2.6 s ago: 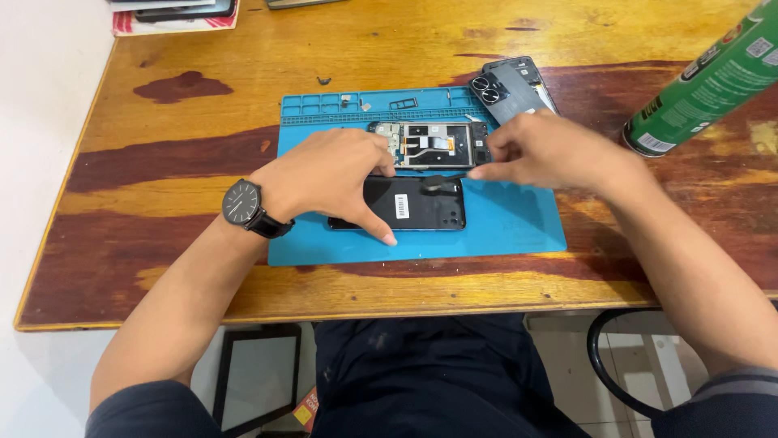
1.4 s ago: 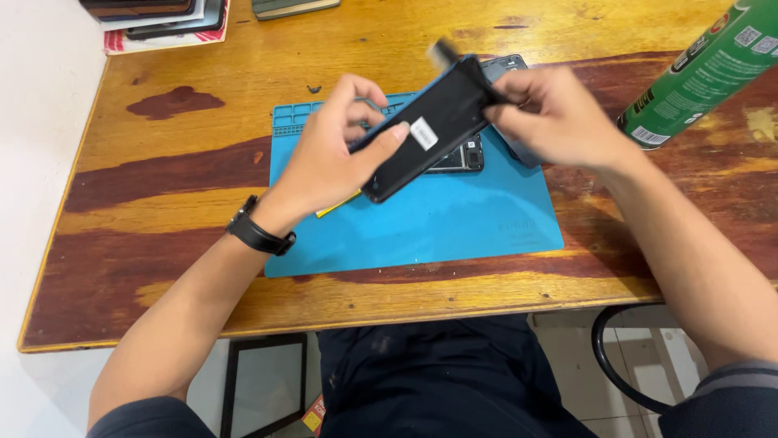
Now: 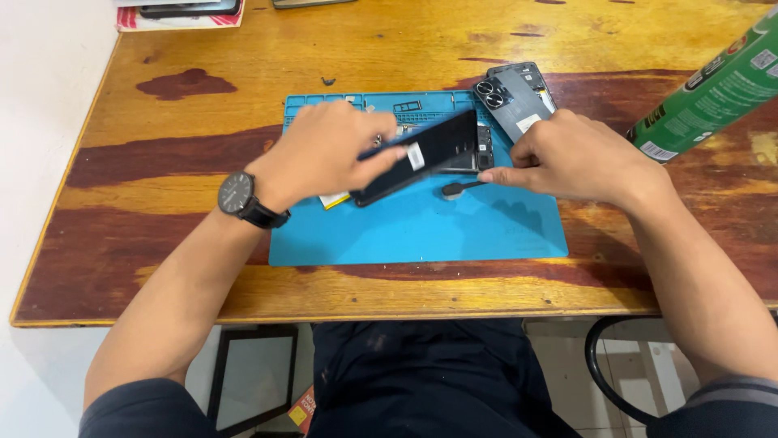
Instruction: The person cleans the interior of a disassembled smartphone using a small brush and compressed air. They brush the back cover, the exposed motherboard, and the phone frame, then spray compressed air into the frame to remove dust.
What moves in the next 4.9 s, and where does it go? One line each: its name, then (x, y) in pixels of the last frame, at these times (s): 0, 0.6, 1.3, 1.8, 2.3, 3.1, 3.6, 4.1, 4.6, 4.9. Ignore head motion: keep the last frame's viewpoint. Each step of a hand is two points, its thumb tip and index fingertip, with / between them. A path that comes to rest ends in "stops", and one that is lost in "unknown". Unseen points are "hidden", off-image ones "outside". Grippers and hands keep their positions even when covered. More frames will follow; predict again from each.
black phone panel with blue edge and white label: (412, 156) (393, 133) (404, 155) (404, 155) (404, 158) (417, 141) (417, 140) (383, 130) (373, 124) (378, 134)
small black brush: (489, 180) (475, 203) (420, 189) (408, 189) (397, 204) (417, 197) (415, 195) (437, 198) (427, 193) (426, 202)
left hand: (397, 155)/(380, 144) (376, 132)/(359, 122) (392, 146)/(385, 144) (394, 148)/(389, 140) (394, 150)/(381, 144) (401, 141)/(373, 136) (400, 140)/(377, 136) (371, 124)/(351, 119) (362, 111)/(337, 117) (366, 117)/(342, 123)
right hand: (490, 186)/(536, 182) (473, 201)/(513, 196) (418, 198)/(448, 195) (409, 199)/(427, 185) (401, 211)/(427, 204) (420, 206)/(447, 199) (419, 202)/(444, 195) (443, 203)/(471, 195) (439, 197)/(460, 189) (435, 210)/(456, 206)

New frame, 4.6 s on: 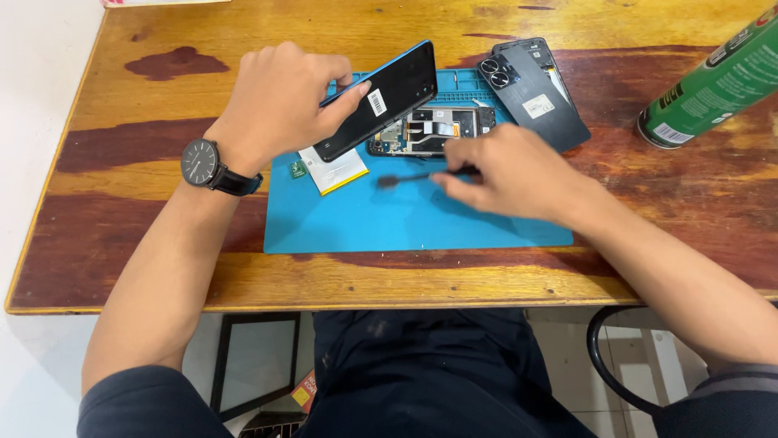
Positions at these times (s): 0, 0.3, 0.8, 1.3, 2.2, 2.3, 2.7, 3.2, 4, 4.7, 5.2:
black phone panel with blue edge and white label: (374, 103) (380, 113) (380, 124) (381, 117) (372, 119) (373, 118) (372, 119) (374, 116) (379, 122) (389, 140) (392, 132)
small black brush: (430, 176) (429, 187) (420, 199) (407, 177) (434, 182) (438, 176) (449, 184) (481, 165) (489, 179) (482, 210) (526, 179)
left hand: (363, 89)/(337, 95) (367, 95)/(343, 102) (368, 105)/(348, 109) (367, 97)/(346, 103) (362, 91)/(341, 101) (363, 93)/(342, 102) (361, 93)/(343, 102) (361, 93)/(343, 101) (365, 96)/(349, 104) (383, 112)/(365, 115) (381, 105)/(362, 109)
right hand: (443, 182)/(465, 173) (439, 194)/(461, 190) (432, 200)/(456, 194) (425, 190)/(427, 175) (461, 188)/(450, 184) (465, 186)/(445, 180) (475, 194)/(438, 183) (490, 169)/(493, 169) (493, 184)/(525, 187) (485, 213)/(524, 208) (529, 183)/(564, 183)

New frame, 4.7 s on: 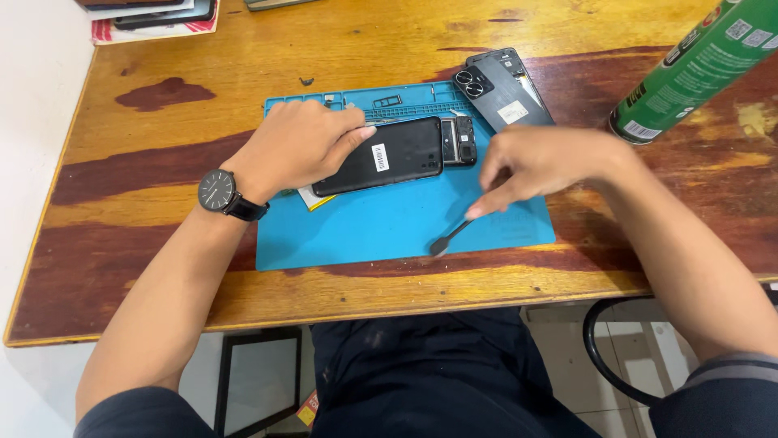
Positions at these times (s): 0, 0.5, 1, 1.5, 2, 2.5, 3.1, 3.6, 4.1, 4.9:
black phone panel with blue edge and white label: (376, 157) (378, 149) (372, 141) (373, 145) (376, 150) (381, 151) (379, 152) (367, 128) stops
small black brush: (470, 218) (510, 185) (499, 181) (469, 209) (466, 212) (478, 212) (448, 227) (464, 194) (470, 151) (448, 174)
left hand: (368, 132)/(351, 135) (365, 125)/(348, 129) (357, 117)/(345, 120) (360, 119)/(339, 129) (362, 125)/(340, 136) (365, 124)/(345, 136) (365, 126)/(345, 136) (350, 103)/(330, 117) (348, 98)/(329, 115) (347, 97)/(328, 115)
right hand: (473, 221)/(510, 213) (513, 189)/(548, 186) (504, 184)/(541, 182) (476, 209)/(517, 197) (476, 211)/(501, 207) (486, 211)/(520, 207) (458, 225)/(508, 209) (472, 198)/(507, 195) (476, 154)/(509, 144) (449, 179)/(476, 176)

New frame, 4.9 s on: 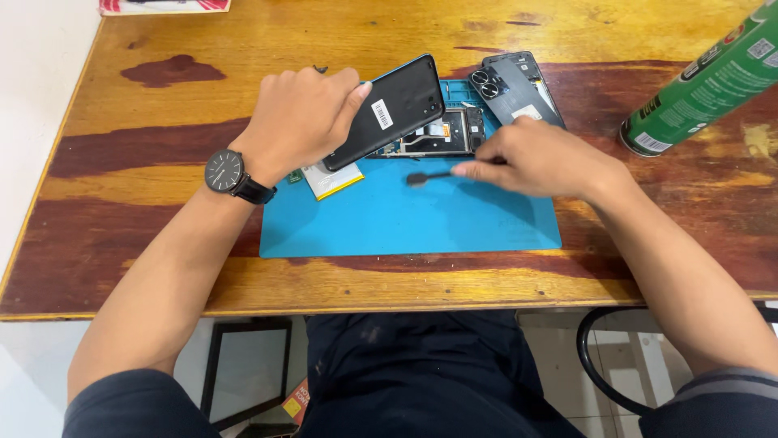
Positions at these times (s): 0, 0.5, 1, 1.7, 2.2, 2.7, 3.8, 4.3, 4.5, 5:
small black brush: (458, 172) (454, 203) (453, 225) (438, 170) (393, 191) (403, 185) (389, 212) (401, 230) (411, 225) (434, 178)
right hand: (460, 176)/(486, 176) (467, 205)/(503, 207) (462, 224)/(514, 210) (440, 173)/(456, 173) (412, 202)/(388, 184) (423, 194)/(399, 177) (419, 223)/(377, 213) (439, 236)/(386, 232) (440, 227)/(391, 225) (451, 188)/(423, 178)

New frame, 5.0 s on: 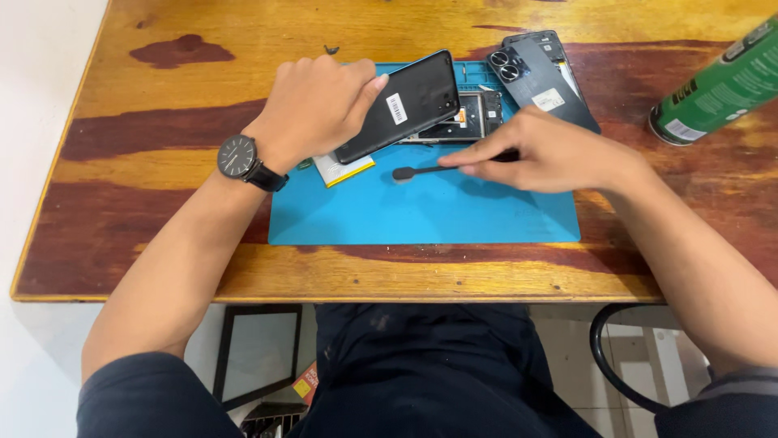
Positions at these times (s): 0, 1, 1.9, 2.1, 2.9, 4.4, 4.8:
small black brush: (453, 165) (529, 222) (478, 251) (466, 246) (486, 242) (427, 226) (447, 223)
right hand: (471, 175)/(441, 165) (533, 223)/(571, 217) (480, 251)/(529, 238) (470, 246)/(511, 242) (495, 237)/(534, 232) (436, 230)/(467, 224) (452, 225)/(482, 213)

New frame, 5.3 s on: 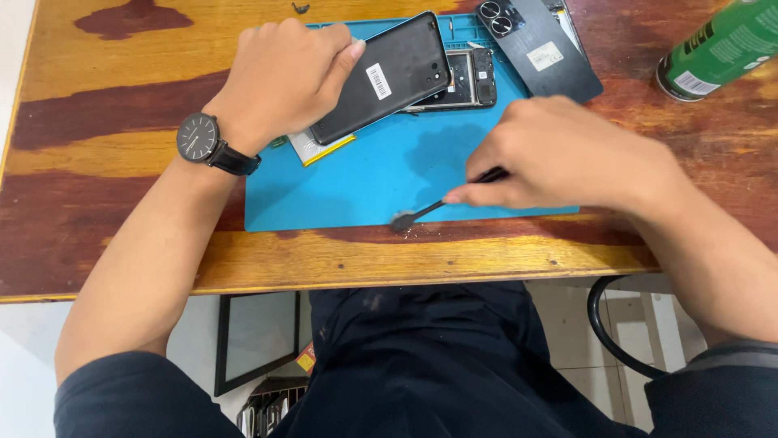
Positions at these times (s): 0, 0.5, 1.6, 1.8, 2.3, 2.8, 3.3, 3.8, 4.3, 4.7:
black phone panel with blue edge and white label: (376, 80) (379, 80) (380, 77) (380, 77) (383, 82) (381, 86) (383, 92) (390, 105) (409, 131) (412, 159)
small black brush: (446, 200) (452, 208) (522, 202) (527, 197) (563, 170) (460, 182) (456, 193) (500, 57) (499, 22) (491, 38)
left hand: (355, 47)/(337, 58) (356, 44)/(336, 61) (358, 41)/(339, 57) (358, 40)/(337, 57) (361, 48)/(338, 63) (363, 52)/(341, 67) (366, 57)/(349, 67) (380, 72)/(366, 76) (399, 103)/(380, 113) (420, 123)/(400, 127)
right hand: (458, 203)/(476, 184) (464, 211)/(509, 197) (533, 200)/(566, 188) (534, 195)/(579, 180) (562, 175)/(608, 161) (467, 179)/(512, 161) (466, 190)/(515, 170) (508, 59)/(549, 57) (503, 41)/(525, 30) (501, 53)/(514, 29)

